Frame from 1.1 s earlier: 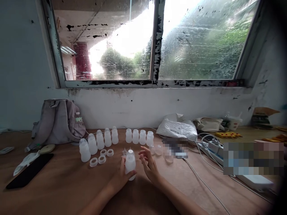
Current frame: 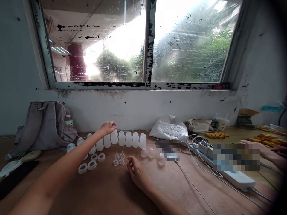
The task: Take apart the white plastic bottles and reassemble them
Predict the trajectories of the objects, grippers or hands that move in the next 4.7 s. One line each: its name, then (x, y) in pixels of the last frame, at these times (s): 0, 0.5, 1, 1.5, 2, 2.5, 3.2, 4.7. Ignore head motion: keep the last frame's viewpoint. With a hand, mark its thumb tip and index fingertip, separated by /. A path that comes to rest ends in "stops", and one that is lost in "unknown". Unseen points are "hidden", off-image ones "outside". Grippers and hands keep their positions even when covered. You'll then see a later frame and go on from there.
white screw ring: (101, 158) (101, 158) (101, 158) (103, 160) (116, 172) (115, 176) (120, 176) (123, 174)
clear silicone nipple: (122, 162) (122, 162) (122, 162) (117, 168) (117, 176) (116, 175) (120, 176) (121, 173)
left hand: (117, 127)/(116, 126) (117, 130)/(116, 129) (114, 130)/(113, 126) (104, 159)/(105, 159) (115, 176)/(118, 169) (118, 180)/(120, 169) (119, 169)/(121, 173) (121, 171)/(122, 169)
right hand: (130, 164)/(127, 161) (129, 165)/(127, 163) (122, 174)/(119, 164) (121, 183)/(115, 171) (125, 176)/(120, 173) (127, 172)/(123, 169) (124, 176)/(121, 171) (125, 172)/(123, 168)

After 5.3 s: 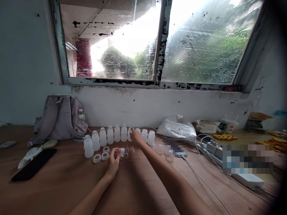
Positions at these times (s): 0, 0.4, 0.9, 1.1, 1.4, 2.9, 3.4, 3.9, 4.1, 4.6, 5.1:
white plastic baby bottle: (130, 134) (136, 141) (142, 154) (137, 158) (137, 159) (137, 161) (136, 161) (136, 165) (137, 168) (136, 163) (131, 161)
white screw ring: (122, 152) (123, 153) (124, 154) (125, 155) (127, 156) (128, 158) (128, 158) (127, 160) (128, 160) (130, 152) (126, 150)
clear silicone nipple: (119, 152) (120, 152) (121, 154) (123, 154) (124, 155) (125, 157) (124, 156) (123, 157) (123, 156) (127, 146) (125, 145)
left hand: (121, 150)/(120, 150) (121, 151)/(121, 151) (122, 151)/(123, 153) (124, 152)/(124, 154) (125, 153)/(126, 154) (127, 156)/(124, 151) (127, 155)/(126, 151) (129, 158)/(131, 159) (129, 159)/(131, 160) (133, 160)/(135, 156) (130, 157)/(130, 153)
right hand: (131, 133)/(130, 130) (141, 139)/(140, 138) (139, 157)/(141, 146) (136, 164)/(136, 153) (135, 165)/(134, 152) (135, 169)/(134, 155) (133, 168)/(133, 156) (132, 170)/(133, 162) (132, 169)/(133, 165) (136, 159)/(131, 158) (141, 153)/(139, 151)

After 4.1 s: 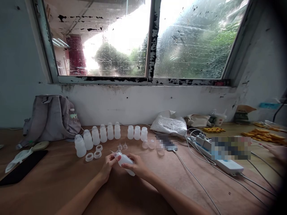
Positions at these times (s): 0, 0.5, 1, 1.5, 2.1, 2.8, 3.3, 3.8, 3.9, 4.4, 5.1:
white plastic baby bottle: (127, 164) (125, 160) (121, 158) (117, 157) (120, 160) (122, 162) (122, 162) (122, 161) (122, 161) (122, 163) (124, 168)
white screw ring: (119, 157) (121, 149) (117, 147) (120, 146) (125, 151) (128, 154) (129, 154) (129, 154) (129, 154) (130, 159) (131, 165)
clear silicone nipple: (115, 153) (119, 144) (116, 142) (121, 141) (128, 146) (131, 150) (133, 151) (133, 151) (132, 151) (134, 158) hidden
clear dome cap: (145, 145) (145, 145) (145, 145) (143, 147) (140, 142) (132, 148) (132, 151) (133, 152) (132, 152) (134, 158) (133, 165)
left hand: (120, 156)/(122, 157) (123, 157)/(126, 153) (120, 154)/(122, 150) (119, 153)/(119, 149) (123, 157)/(123, 152) (125, 160)/(125, 154) (125, 161)/(126, 155) (124, 160)/(126, 155) (124, 160)/(125, 155) (125, 163)/(126, 158) (127, 170)/(128, 162)
right hand: (123, 165)/(125, 161) (127, 156)/(123, 155) (133, 150)/(131, 148) (146, 142)/(146, 142) (145, 139)/(144, 141) (138, 145)/(135, 146) (135, 147)/(134, 152) (135, 148)/(135, 152) (134, 148)/(134, 152) (135, 153)/(136, 156) (133, 157)/(135, 163)

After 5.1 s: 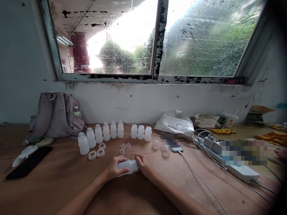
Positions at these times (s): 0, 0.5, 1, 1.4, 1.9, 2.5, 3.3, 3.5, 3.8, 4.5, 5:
white plastic baby bottle: (127, 168) (126, 159) (132, 134) (127, 131) stops
white screw ring: (134, 166) (132, 155) (134, 126) (128, 125) stops
white screw ring: (102, 146) (102, 146) (102, 146) hidden hidden hidden (111, 150) (116, 152) (119, 154) (122, 161) (122, 162)
clear silicone nipple: (122, 151) (122, 151) (122, 151) (122, 151) (122, 151) (122, 151) (121, 159) (121, 161) stops
clear dome cap: (136, 165) (134, 155) (135, 123) (128, 123) stops
left hand: (130, 170)/(131, 162) (126, 162)/(127, 154) (115, 151)/(117, 145) (108, 150)/(107, 144) (108, 150)/(107, 144) (110, 150)/(111, 145) (113, 151)/(113, 150) (118, 154)/(118, 148) (119, 158)/(121, 149) (125, 165)/(126, 156) (126, 167)/(125, 157)
right hand: (136, 157)/(139, 164) (134, 150)/(134, 154) (135, 125)/(136, 121) (127, 124)/(128, 121) (126, 124)/(128, 120) (131, 143)/(128, 140) (129, 162)/(119, 161) (131, 162)/(120, 160) (131, 159)/(121, 153) (128, 155)/(123, 152) (128, 155)/(124, 153)

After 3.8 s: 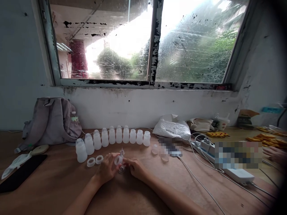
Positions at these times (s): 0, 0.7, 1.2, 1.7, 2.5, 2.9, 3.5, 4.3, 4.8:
white screw ring: (118, 160) (121, 167) (121, 169) (122, 169) (125, 166) (126, 165) (125, 164) (127, 165) (125, 163)
clear silicone nipple: (121, 170) (121, 169) (121, 169) (122, 170) (124, 166) (125, 165) (124, 164) (124, 164) (122, 162)
left hand: (119, 164)/(121, 155) (125, 172)/(126, 163) (126, 174)/(125, 164) (123, 165)/(122, 166) (123, 160)/(125, 158) (125, 166)/(126, 160) (123, 168)/(126, 164) (124, 161)/(122, 155) (124, 160)/(124, 161)
right hand: (131, 166)/(121, 160) (127, 161)/(122, 158) (127, 162)/(123, 159) (128, 161)/(123, 159) (128, 163)/(127, 162) stops

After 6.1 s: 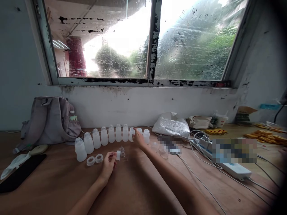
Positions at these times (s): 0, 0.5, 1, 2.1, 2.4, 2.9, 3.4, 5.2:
white plastic baby bottle: (132, 135) (136, 154) (131, 157) (132, 160) (132, 161) (132, 161) (132, 162) (125, 173)
white screw ring: (118, 155) (119, 155) (120, 155) (124, 159) (124, 159) (123, 160) (124, 160) (115, 166)
clear silicone nipple: (115, 155) (116, 155) (117, 155) (120, 158) (120, 158) (119, 159) (120, 159) (111, 161)
left hand: (117, 153)/(116, 154) (117, 154)/(116, 155) (117, 154)/(118, 155) (121, 159)/(122, 156) (120, 159)/(120, 152) (120, 158)/(118, 153) (121, 159)/(119, 155) (123, 161)/(122, 166)
right hand: (134, 135)/(133, 130) (135, 145)/(135, 144) (129, 164)/(130, 153) (130, 168)/(128, 154) (130, 169)/(129, 155) (131, 169)/(128, 155) (130, 170)/(129, 157) unknown

